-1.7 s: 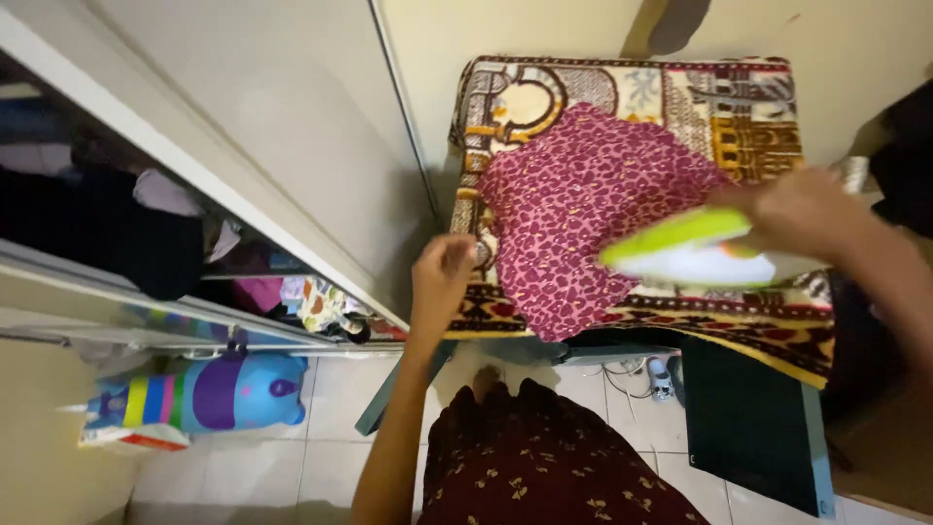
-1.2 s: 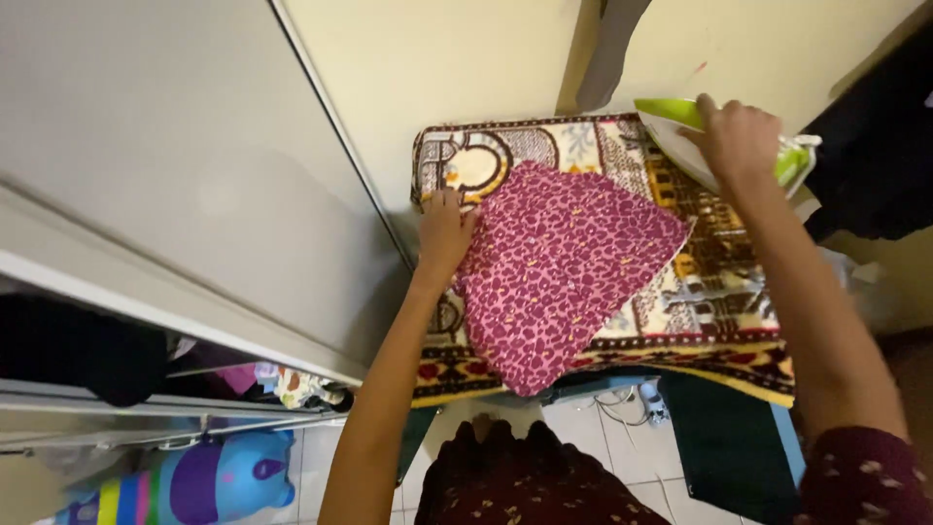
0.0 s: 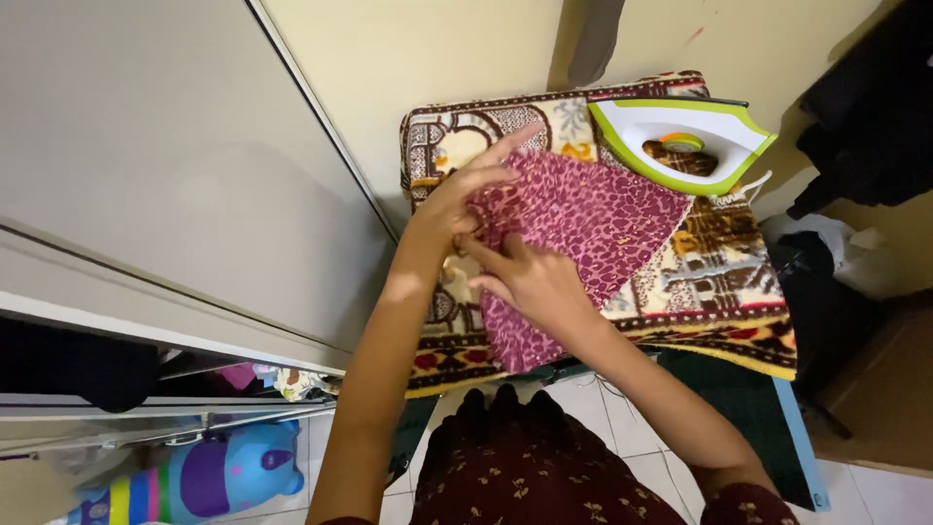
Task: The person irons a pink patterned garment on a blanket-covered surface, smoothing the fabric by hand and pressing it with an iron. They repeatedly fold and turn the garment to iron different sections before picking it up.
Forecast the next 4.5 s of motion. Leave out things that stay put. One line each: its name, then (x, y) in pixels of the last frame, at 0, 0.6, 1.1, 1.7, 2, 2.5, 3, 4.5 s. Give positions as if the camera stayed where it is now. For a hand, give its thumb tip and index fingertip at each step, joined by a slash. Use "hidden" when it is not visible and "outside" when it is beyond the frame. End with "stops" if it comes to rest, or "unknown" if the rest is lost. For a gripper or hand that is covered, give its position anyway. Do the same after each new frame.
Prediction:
pink leopard-print garment: (576, 241) (547, 140) (669, 67) (533, 198) (529, 195) (519, 198) (504, 185) (504, 186)
green and white iron: (682, 143) (682, 143) (682, 143) (682, 143) (663, 132) (625, 142) (515, 221) (541, 233)
left hand: (516, 174)/(532, 130) (608, 25)/outside outside (429, 216)/(403, 195) (437, 234)/(403, 209) (431, 221)/(419, 205) (415, 239)/(390, 207) (413, 234)/(396, 207)
right hand: (473, 288)/(471, 248) (654, 186)/(689, 137) (759, 96)/(767, 92) (639, 188)/(639, 175) (635, 184)/(649, 152) (655, 132)/(682, 108) (512, 241)/(540, 215) (525, 243)/(564, 220)

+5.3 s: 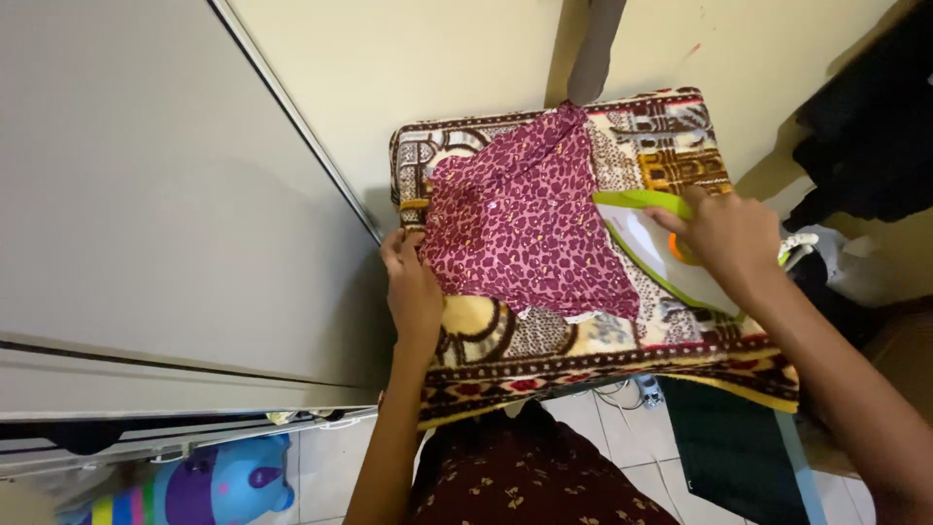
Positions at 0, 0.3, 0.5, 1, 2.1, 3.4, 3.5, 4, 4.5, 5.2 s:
pink leopard-print garment: (528, 226) (533, 216) (533, 216) (533, 216) (531, 209) stops
green and white iron: (691, 248) (731, 167) (715, 106) (681, 136) (676, 143) (688, 192) stops
left hand: (424, 261)/(419, 235) (532, 246)/(514, 206) (612, 291)/(582, 224) (614, 292)/(599, 234) (417, 156)/(409, 152) (417, 152)/(400, 141) stops
right hand: (647, 220)/(693, 201) (682, 141)/(733, 136) (644, 124)/(683, 104) (647, 174)/(644, 137) (617, 227)/(634, 210) (686, 191)/(694, 138) (687, 198)/(695, 145) (681, 206)/(691, 146) (683, 206)/(687, 147) (696, 195)/(694, 152)

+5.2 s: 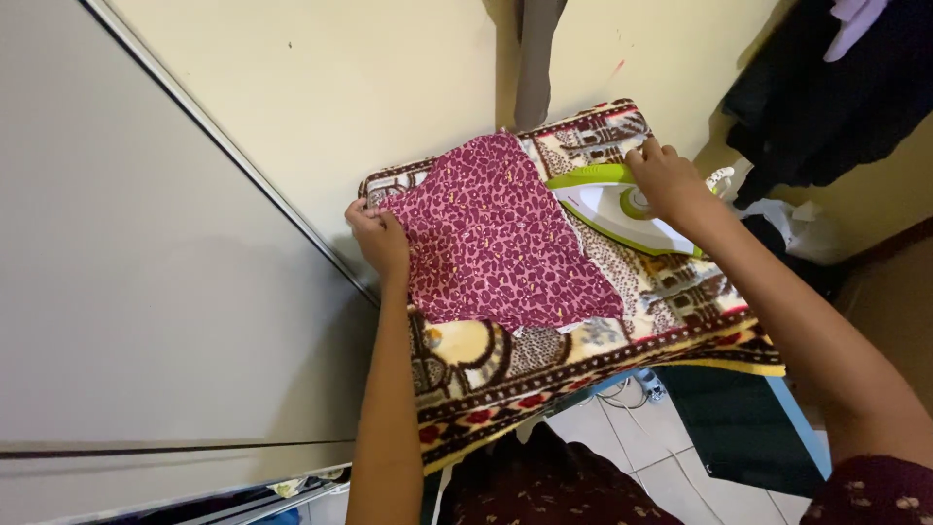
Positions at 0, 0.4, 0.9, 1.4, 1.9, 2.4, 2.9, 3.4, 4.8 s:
pink leopard-print garment: (493, 241) (498, 239) (494, 245) (499, 236) (494, 240) (495, 266) (496, 265) (504, 274) (492, 253)
green and white iron: (633, 204) (647, 191) (632, 151) (632, 188) stops
left hand: (383, 210)/(363, 199) (385, 210)/(363, 198) (376, 210)/(359, 202) (378, 226)/(381, 224) (438, 327)/(436, 314) (434, 358)/(433, 347) (438, 368)/(433, 353) (438, 375)/(437, 362) (400, 258)/(385, 253)
right hand: (647, 202)/(636, 164) (629, 162)/(632, 154) (598, 180)/(591, 153) (596, 254)/(589, 235) (585, 311)/(577, 294) (566, 354)/(544, 311) (578, 318)/(555, 303) (626, 319)/(604, 312) (497, 173)/(459, 155)

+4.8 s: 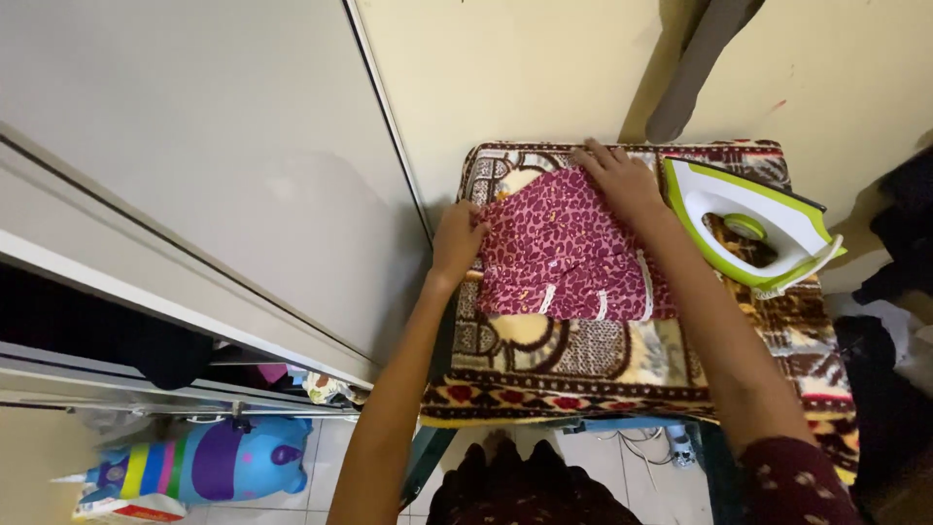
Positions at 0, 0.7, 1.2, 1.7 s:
pink leopard-print garment: (571, 251) (570, 277) (576, 278) (591, 278)
left hand: (487, 224)/(476, 214) (466, 263)/(486, 258) (494, 250)/(480, 247) (546, 238)/(531, 221)
right hand: (606, 179)/(578, 149) (651, 287)/(648, 275) (549, 258)/(555, 227) (578, 271)/(575, 240)

